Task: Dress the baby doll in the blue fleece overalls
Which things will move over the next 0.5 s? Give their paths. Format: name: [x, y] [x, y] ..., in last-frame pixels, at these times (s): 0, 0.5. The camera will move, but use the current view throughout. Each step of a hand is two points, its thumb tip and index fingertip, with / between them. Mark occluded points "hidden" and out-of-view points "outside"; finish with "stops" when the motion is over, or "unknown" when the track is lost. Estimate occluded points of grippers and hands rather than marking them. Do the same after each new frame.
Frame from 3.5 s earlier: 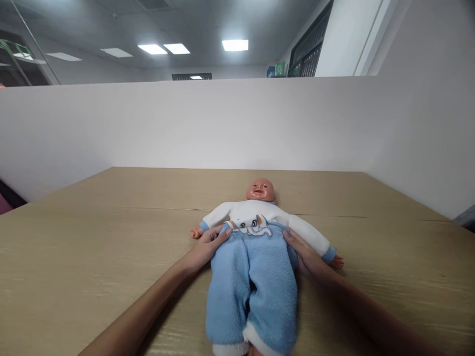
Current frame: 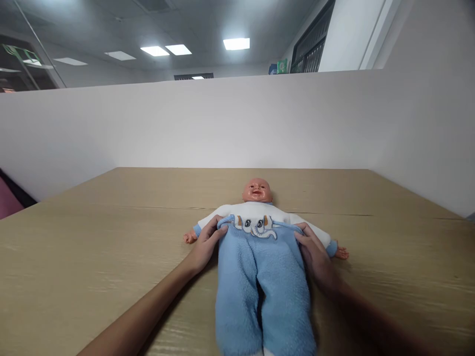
right hand: [294, 232]/[292, 236] [287, 225]/[285, 224]

